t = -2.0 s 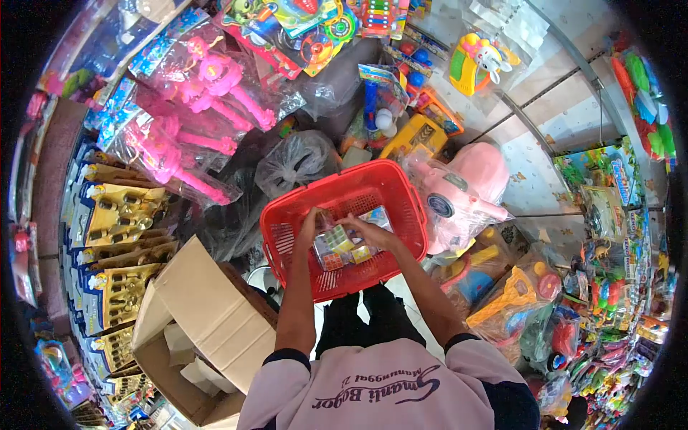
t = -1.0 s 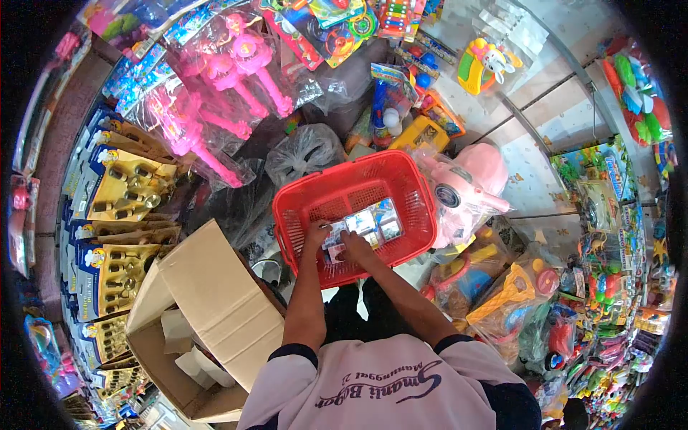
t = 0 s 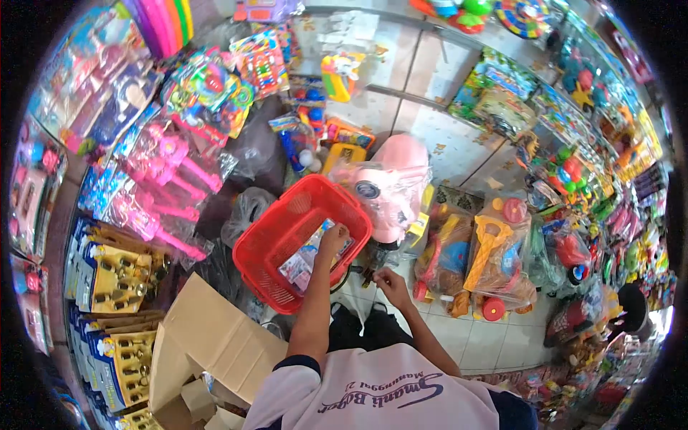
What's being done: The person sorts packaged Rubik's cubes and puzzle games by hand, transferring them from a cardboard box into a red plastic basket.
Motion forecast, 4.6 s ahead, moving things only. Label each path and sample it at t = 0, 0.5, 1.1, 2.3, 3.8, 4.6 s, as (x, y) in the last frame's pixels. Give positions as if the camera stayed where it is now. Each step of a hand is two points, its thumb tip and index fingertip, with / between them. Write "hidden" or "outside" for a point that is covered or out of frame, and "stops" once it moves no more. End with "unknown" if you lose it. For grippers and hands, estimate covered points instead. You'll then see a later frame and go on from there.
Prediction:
blue carded Magic cube pack: hidden hidden (234, 382) (234, 382) (215, 365) (153, 393)
large open cardboard box: (215, 365) (215, 365) (215, 365) (231, 393) (231, 387) (229, 384)
left hand: (347, 230)/(345, 230) (375, 273)/(373, 268) (361, 382)/(357, 382) outside (235, 382)/(212, 367) (161, 406)/(150, 393)
right hand: (377, 279)/(376, 276) (407, 312)/(406, 310) (413, 342)/(414, 340) (295, 424)/(288, 416) (213, 374)/(202, 350) (164, 386)/(171, 380)

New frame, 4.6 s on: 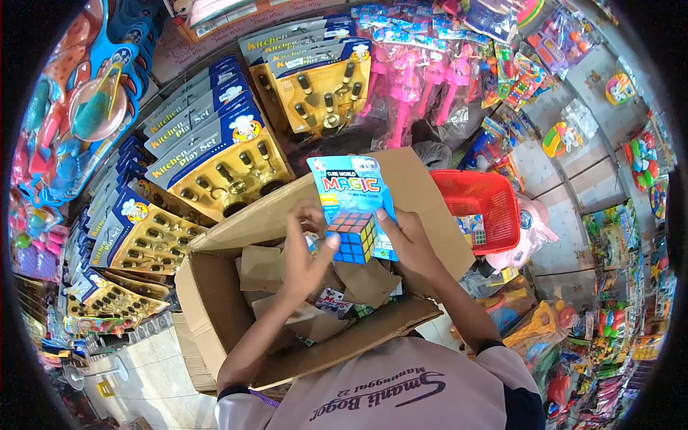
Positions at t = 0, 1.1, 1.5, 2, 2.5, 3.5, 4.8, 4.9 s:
blue carded Magic cube pack: (353, 210) (274, 252) (300, 256) (391, 260) (538, 306) (564, 241) (496, 199) (485, 198)
blue carded Magic cube pack: hidden hidden hidden (468, 309) (565, 340) (575, 270) (518, 196) (512, 196)
left hand: (334, 231)/(317, 206) (249, 234)/(262, 230) (274, 236)/(284, 230) (355, 233)/(361, 222) (526, 289)/(526, 277) (556, 243)/(553, 242) (497, 191)/(491, 189) (484, 192)/(479, 190)
right hand: (378, 214)/(372, 216) (328, 280)/(334, 263) (360, 279)/(367, 267) (473, 322)/(487, 299) (554, 360)/(566, 339) (554, 283)/(575, 267) (510, 214)/(510, 195) (508, 215)/(507, 195)

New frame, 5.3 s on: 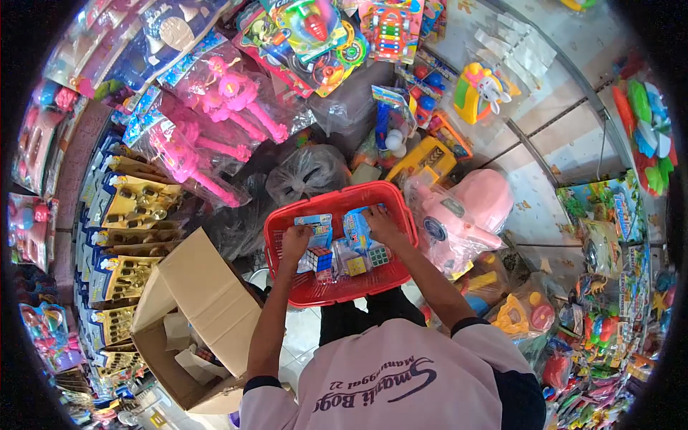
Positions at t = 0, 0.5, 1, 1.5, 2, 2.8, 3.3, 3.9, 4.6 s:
blue carded Magic cube pack: (315, 242) (320, 240) (327, 238) (325, 235) (325, 228) (332, 230) (331, 230) (338, 229) (346, 227)
small bagged cube with white label: (324, 271) (324, 271) (324, 271) (324, 271) (324, 271) (329, 265) (328, 262) (313, 238) (322, 230)
left hand: (310, 226)/(309, 230) (310, 225)/(313, 231) (311, 229)/(316, 229) (309, 234)/(305, 227) (314, 240)/(312, 233) (332, 257)/(312, 230) (330, 267)/(312, 245) (316, 251)/(305, 236) (316, 236)/(316, 232)
right hand: (373, 232)/(365, 211) (372, 221)/(368, 207) (351, 233)/(355, 217) (334, 242)/(338, 220) (340, 229)/(333, 207) (346, 228)/(344, 212) (346, 232)/(346, 216) (357, 238)/(351, 219) (353, 239)/(350, 219)

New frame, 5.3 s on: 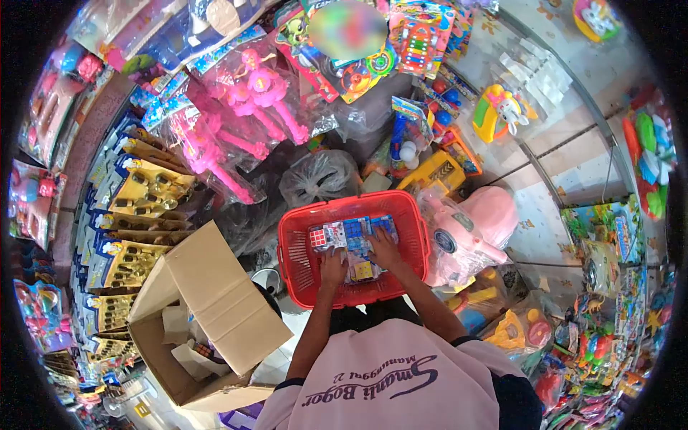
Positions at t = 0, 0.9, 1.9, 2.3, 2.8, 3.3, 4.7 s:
blue carded Magic cube pack, red and yellow faces: hidden hidden (195, 303) (195, 303) (195, 303) (196, 300) (210, 288)
large open cardboard box: (204, 322) (204, 322) (204, 322) (204, 322) (199, 343) (208, 323) (208, 323)
left hand: (345, 261)/(342, 249) (355, 336)/(353, 330) (300, 383)/(301, 380) outside (176, 400)/(175, 393) (168, 345)/(165, 336) (152, 324)/(162, 314)
right hand: (370, 252)/(369, 236) (375, 336)/(377, 333) (357, 389)/(358, 387) (285, 403)/(283, 401) (192, 408)/(189, 405) (194, 322)/(185, 299) (174, 312)/(184, 305)

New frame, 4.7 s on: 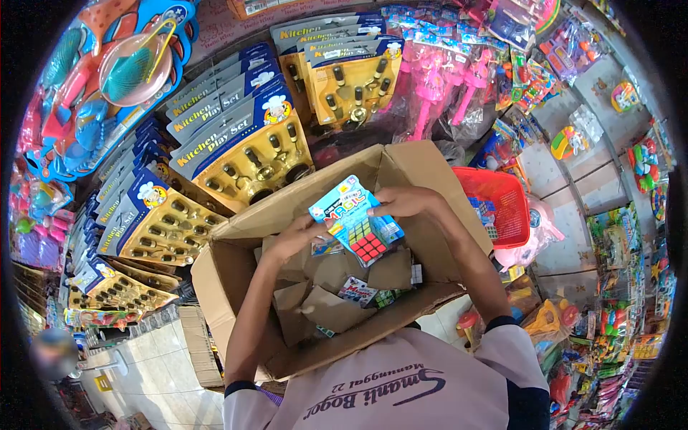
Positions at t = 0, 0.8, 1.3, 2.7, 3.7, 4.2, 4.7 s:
blue carded Magic cube pack, red and yellow faces: (356, 220) (315, 224) (314, 221) (391, 257) (509, 270) (494, 221) (459, 215)
blue carded Magic cube pack, white and green faces: hidden hidden hidden (489, 322) (562, 291) (559, 233) (511, 201)
left hand: (331, 223)/(333, 220) (295, 221)/(303, 216) (298, 220)/(305, 218) (415, 277)/(425, 263) (559, 295)/(559, 286) (542, 231)/(538, 228) (489, 196)/(485, 199)
right hand: (369, 215)/(370, 215) (370, 264)/(379, 252) (392, 276)/(388, 273) (515, 308)/(536, 281) (574, 277)/(575, 274) (554, 254)/(561, 234) (512, 218)/(513, 201)

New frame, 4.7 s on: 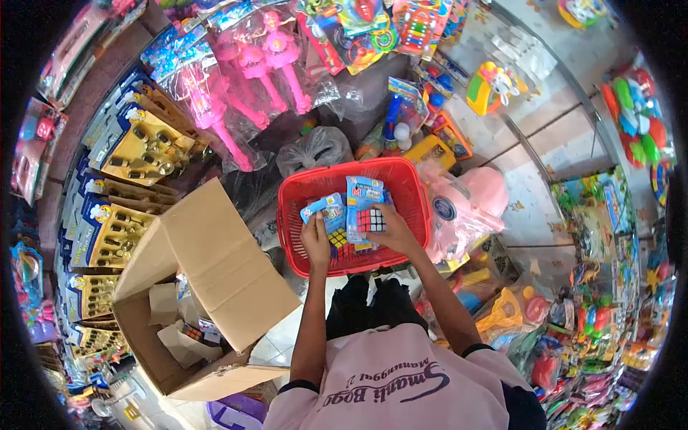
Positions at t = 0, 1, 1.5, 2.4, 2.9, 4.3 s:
blue carded Magic cube pack, white and green faces: (367, 210) (356, 226) (361, 224) (352, 224) (351, 225) (363, 218)
left hand: (319, 215)/(323, 215) (343, 241)/(337, 228) (339, 240)/(336, 228) (331, 249)/(321, 230) (333, 248)/(320, 222) (314, 252)/(307, 250)
right hand: (366, 236)/(372, 208) (361, 247)/(360, 224) (367, 243)/(368, 221) (356, 246)/(350, 224) (357, 247)/(350, 217) (427, 210)/(432, 195)

